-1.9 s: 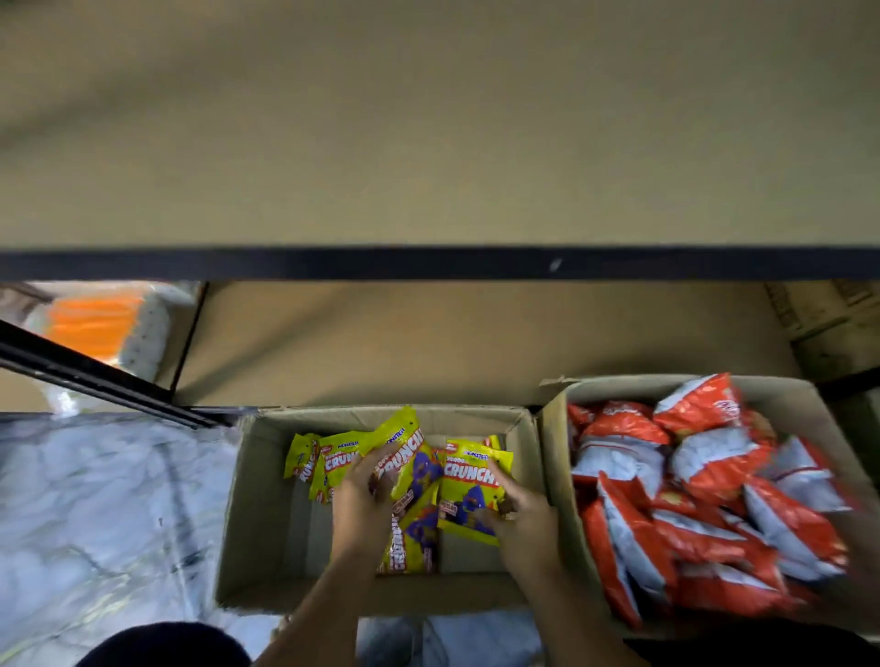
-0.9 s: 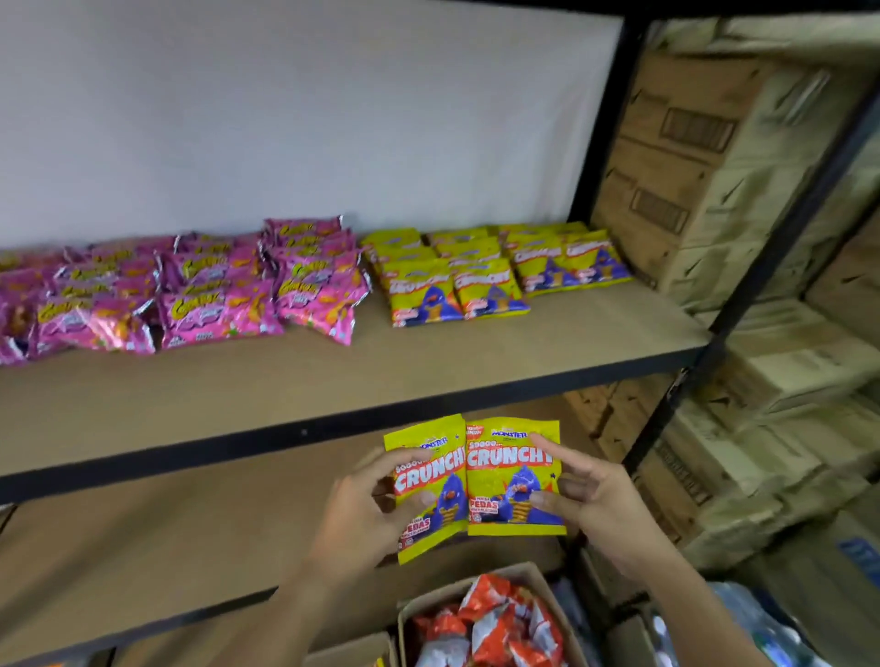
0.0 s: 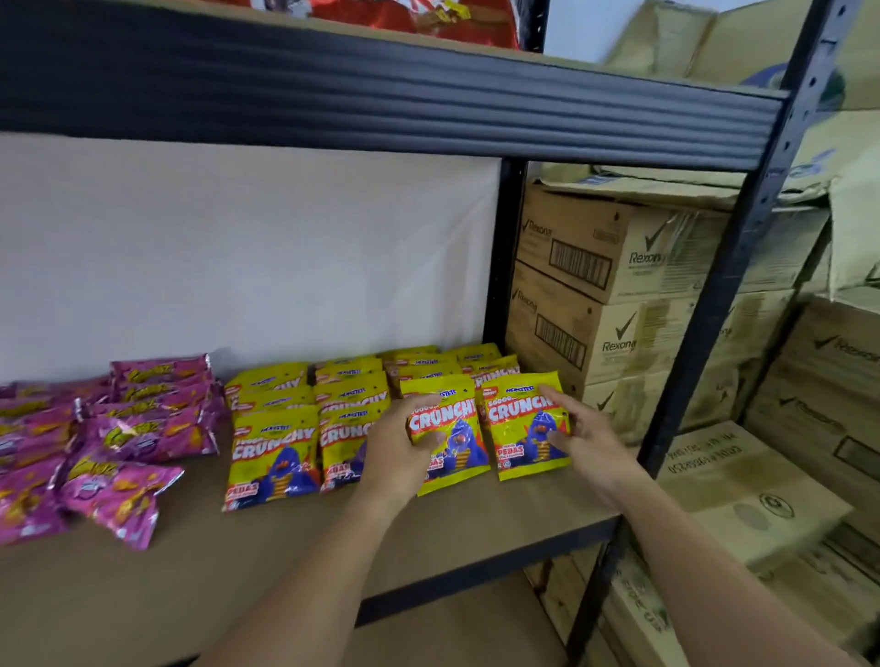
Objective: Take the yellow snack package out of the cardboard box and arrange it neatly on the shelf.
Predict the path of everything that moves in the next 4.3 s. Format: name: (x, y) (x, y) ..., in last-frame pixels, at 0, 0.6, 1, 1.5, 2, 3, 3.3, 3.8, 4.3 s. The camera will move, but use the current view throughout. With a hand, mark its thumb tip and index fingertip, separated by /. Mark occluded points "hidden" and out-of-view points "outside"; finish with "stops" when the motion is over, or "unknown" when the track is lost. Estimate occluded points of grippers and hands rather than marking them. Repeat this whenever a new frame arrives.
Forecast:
yellow Crunchy snack packet: (527, 425) (506, 409) stops
left hand: (444, 432)/(442, 397) (443, 422)/(442, 391) (441, 427)/(441, 390) (370, 595)/(376, 561) outside outside outside outside outside
right hand: (546, 432)/(539, 386) (535, 414)/(517, 389) (535, 420)/(529, 391) (425, 582)/(427, 541) outside outside outside outside outside

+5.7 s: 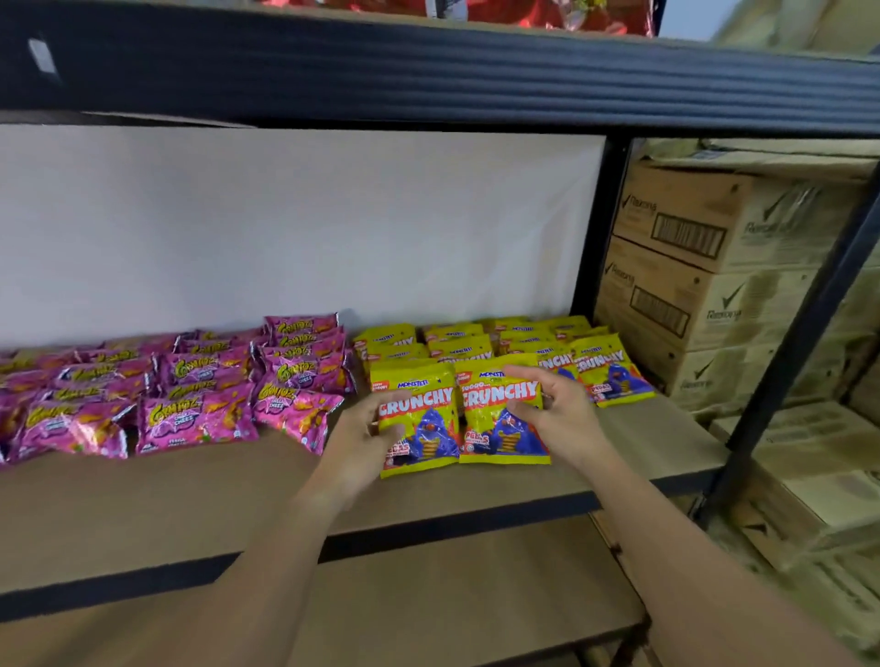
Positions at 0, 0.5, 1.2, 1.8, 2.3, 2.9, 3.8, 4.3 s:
yellow Crunchy snack packet: (500, 413) (485, 407) stops
left hand: (406, 426)/(417, 393) (394, 425)/(405, 397) (398, 434)/(390, 397) outside/(278, 662) outside outside outside outside
right hand: (507, 404)/(501, 369) (494, 401)/(488, 382) (481, 414)/(488, 391) outside/(310, 652) outside outside outside outside

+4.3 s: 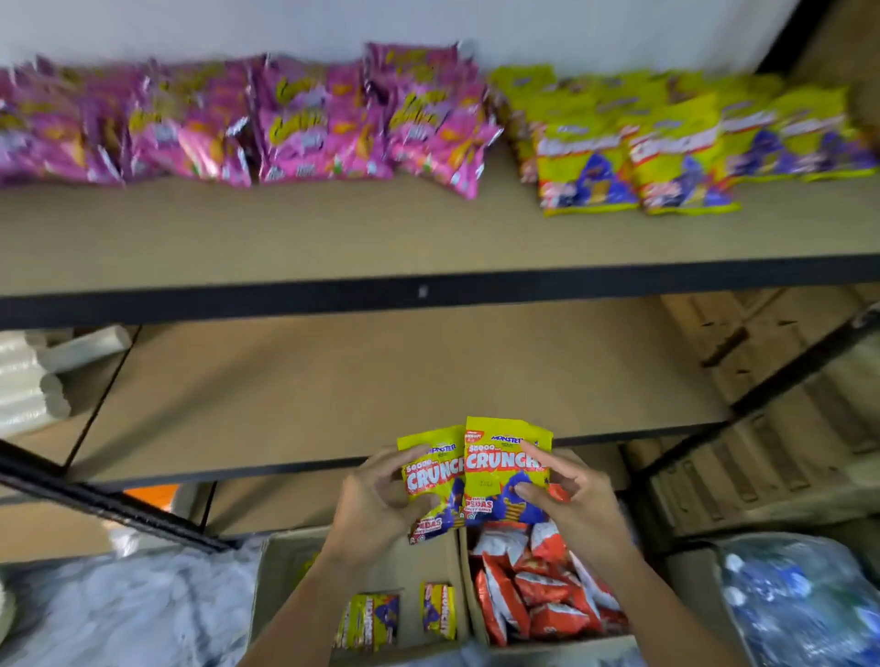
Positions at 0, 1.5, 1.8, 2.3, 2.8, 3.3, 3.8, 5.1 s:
yellow Crunchy snack packet: (435, 481) (738, 163) (735, 162) (765, 151) stops
yellow Crunchy snack packet: (506, 474) outside (849, 144) (868, 143) stops
yellow Crunchy snack packet: (349, 622) (349, 622) (349, 622) (349, 622) (349, 622) (349, 622) (349, 622) (372, 562)
yellow Crunchy snack packet: (377, 620) (377, 620) (377, 620) (377, 620) (377, 620) (377, 620) (377, 620) (411, 553)
left hand: (439, 501)/(432, 449) (761, 161)/(752, 105) (758, 169)/(756, 112) (791, 165)/(790, 106) (706, 315)/(725, 286) (375, 530)/(388, 517) (332, 635)/(327, 622) (372, 569)/(367, 548)
right hand: (519, 493)/(522, 448) outside outside/(869, 135) outside (751, 303)/(753, 274) (443, 525)/(441, 502) (380, 610)/(374, 582) (416, 560)/(413, 535)

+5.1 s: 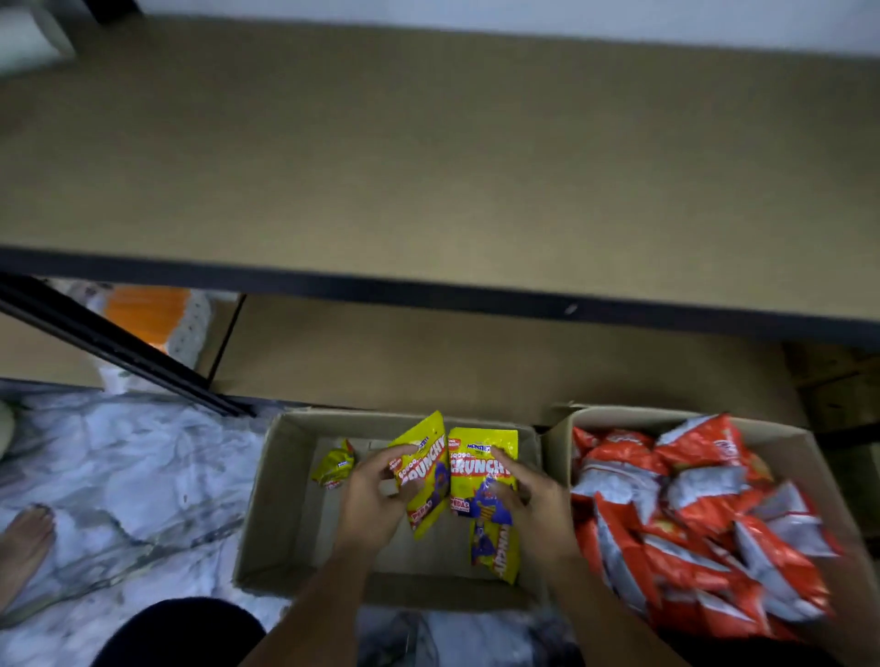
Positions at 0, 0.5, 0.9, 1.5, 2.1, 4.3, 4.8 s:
yellow Crunchy snack packet: (422, 472) (751, 236) hidden hidden hidden hidden hidden
yellow Crunchy snack packet: (483, 472) outside hidden hidden hidden hidden hidden
yellow Crunchy snack packet: (495, 545) (495, 545) (495, 545) (495, 545) (495, 545) (495, 545) (489, 512)
left hand: (422, 483)/(418, 452) (646, 284)/(684, 219) unknown
right hand: (492, 485)/(492, 447) outside unknown

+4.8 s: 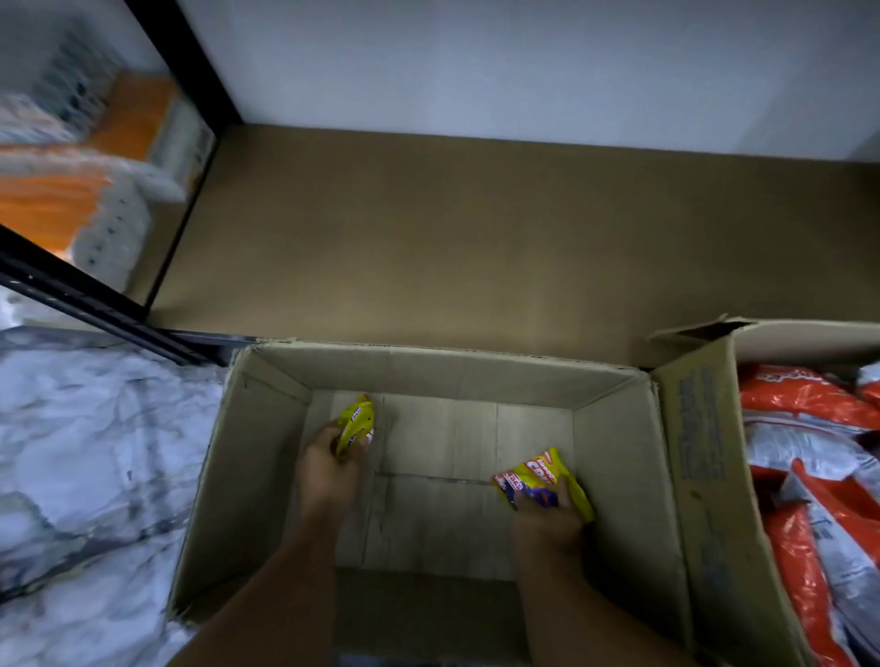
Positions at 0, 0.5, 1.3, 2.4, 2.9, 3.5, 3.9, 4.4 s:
yellow Crunchy snack packet: (355, 428) (471, 408) hidden hidden hidden hidden hidden hidden
yellow Crunchy snack packet: (545, 485) (677, 447) hidden hidden hidden hidden hidden hidden
left hand: (367, 440)/(360, 438) (479, 436)/(461, 430) unknown
right hand: (510, 491)/(543, 479) (634, 501)/(704, 416) unknown

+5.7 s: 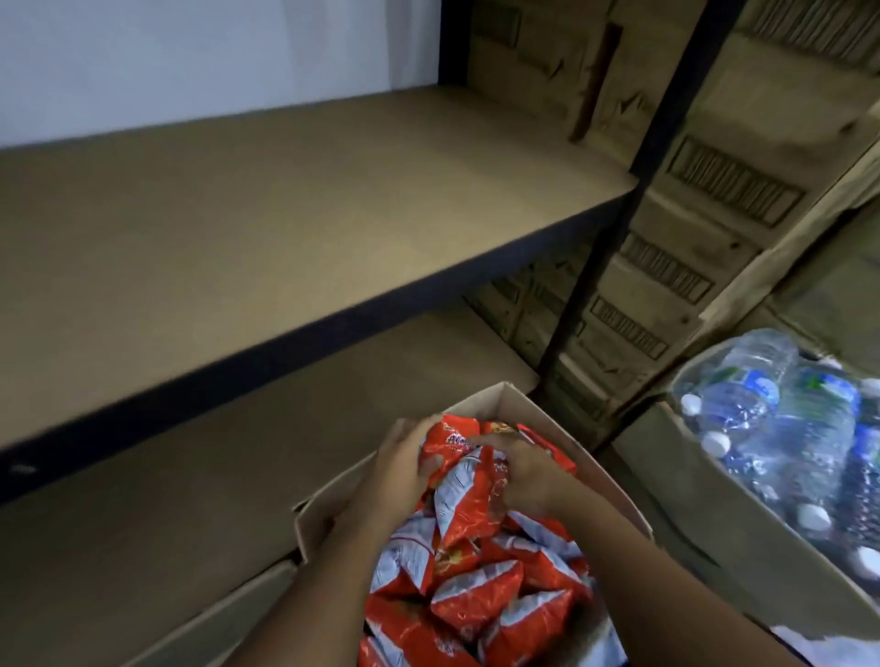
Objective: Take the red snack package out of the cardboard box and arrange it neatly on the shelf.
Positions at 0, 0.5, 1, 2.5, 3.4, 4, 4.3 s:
red snack packet: (448, 443) (455, 447) (309, 514) outside outside outside outside
red snack packet: (470, 494) (472, 507) (404, 527) outside outside outside outside
left hand: (442, 453)/(441, 414) (441, 470)/(453, 437) (309, 519)/(277, 461) outside outside outside outside
right hand: (484, 509)/(467, 445) (480, 529)/(473, 456) (409, 519)/(436, 408) outside outside outside outside

